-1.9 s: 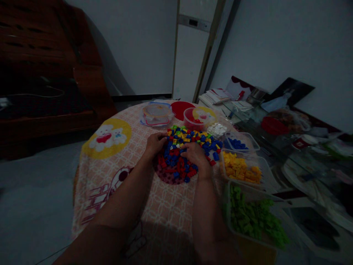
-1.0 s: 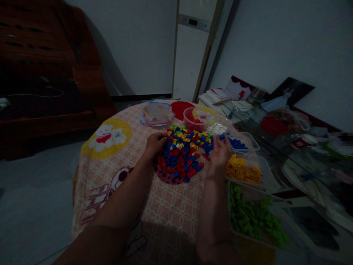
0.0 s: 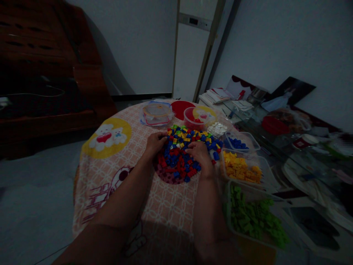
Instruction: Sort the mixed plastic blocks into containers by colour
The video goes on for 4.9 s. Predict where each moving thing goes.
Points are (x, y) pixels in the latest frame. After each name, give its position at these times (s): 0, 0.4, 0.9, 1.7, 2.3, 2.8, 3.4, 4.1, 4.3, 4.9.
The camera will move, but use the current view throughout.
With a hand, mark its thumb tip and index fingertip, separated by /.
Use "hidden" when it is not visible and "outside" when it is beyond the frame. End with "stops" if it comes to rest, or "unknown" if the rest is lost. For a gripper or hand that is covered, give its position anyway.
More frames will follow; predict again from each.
right hand: (185, 150)/(187, 149) (186, 148)/(188, 148) (212, 137)/(215, 135) (200, 140)/(199, 139) (184, 149)/(186, 150) (184, 148)/(186, 150) (193, 142)/(193, 145) (219, 138)/(218, 136) (211, 141)/(208, 140) (213, 143)/(209, 139)

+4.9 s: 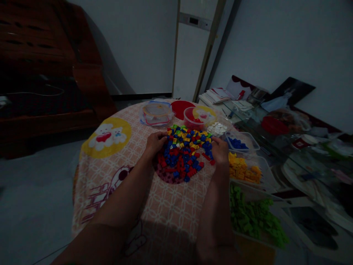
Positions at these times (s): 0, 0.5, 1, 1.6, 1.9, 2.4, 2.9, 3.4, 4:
right hand: (213, 143)/(209, 138) (210, 142)/(205, 138) (205, 155)/(203, 153) (229, 140)/(239, 138) (215, 139)/(214, 137) (203, 144)/(204, 144) (204, 144)/(202, 142) (226, 140)/(236, 138) (205, 143)/(203, 143)

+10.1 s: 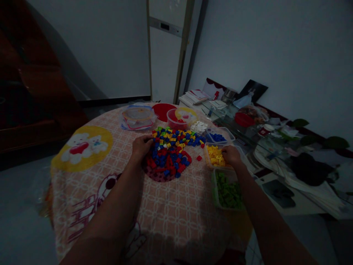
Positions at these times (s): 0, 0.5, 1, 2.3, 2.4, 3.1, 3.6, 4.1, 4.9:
yellow plastic block: hidden hidden hidden hidden hidden hidden (181, 149) (217, 136) hidden
right hand: (225, 154)/(221, 153) (224, 150)/(224, 152) (220, 139)/(217, 138) (187, 146)/(183, 147) (186, 145)/(181, 146) (180, 150)/(181, 146) (183, 142)/(182, 142) (209, 133)/(212, 130) (182, 147)/(179, 148)

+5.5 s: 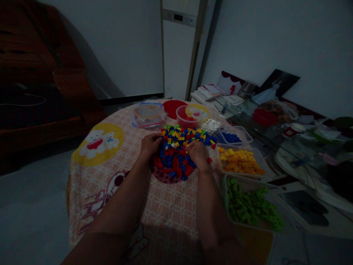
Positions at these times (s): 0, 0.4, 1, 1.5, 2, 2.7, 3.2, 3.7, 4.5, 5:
right hand: (188, 148)/(188, 149) (216, 137)/(217, 133) (199, 138)/(194, 135) (184, 147)/(182, 148) (192, 142)/(188, 145) (206, 137)/(203, 137) (191, 147)/(189, 151) (191, 148)/(190, 151) (223, 138)/(221, 138) (193, 145)/(187, 143)

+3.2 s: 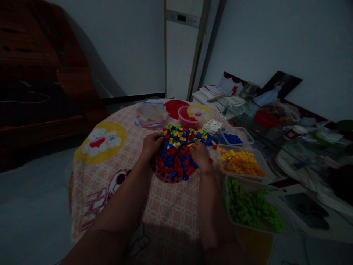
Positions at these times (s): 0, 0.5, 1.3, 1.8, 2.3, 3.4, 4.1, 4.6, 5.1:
right hand: (192, 148)/(190, 151) (193, 148)/(191, 151) (224, 139)/(223, 138) (195, 145)/(189, 143) (185, 148)/(184, 148) (202, 142)/(198, 141) (199, 140)/(195, 141) (191, 146)/(186, 140) (195, 144)/(190, 143)

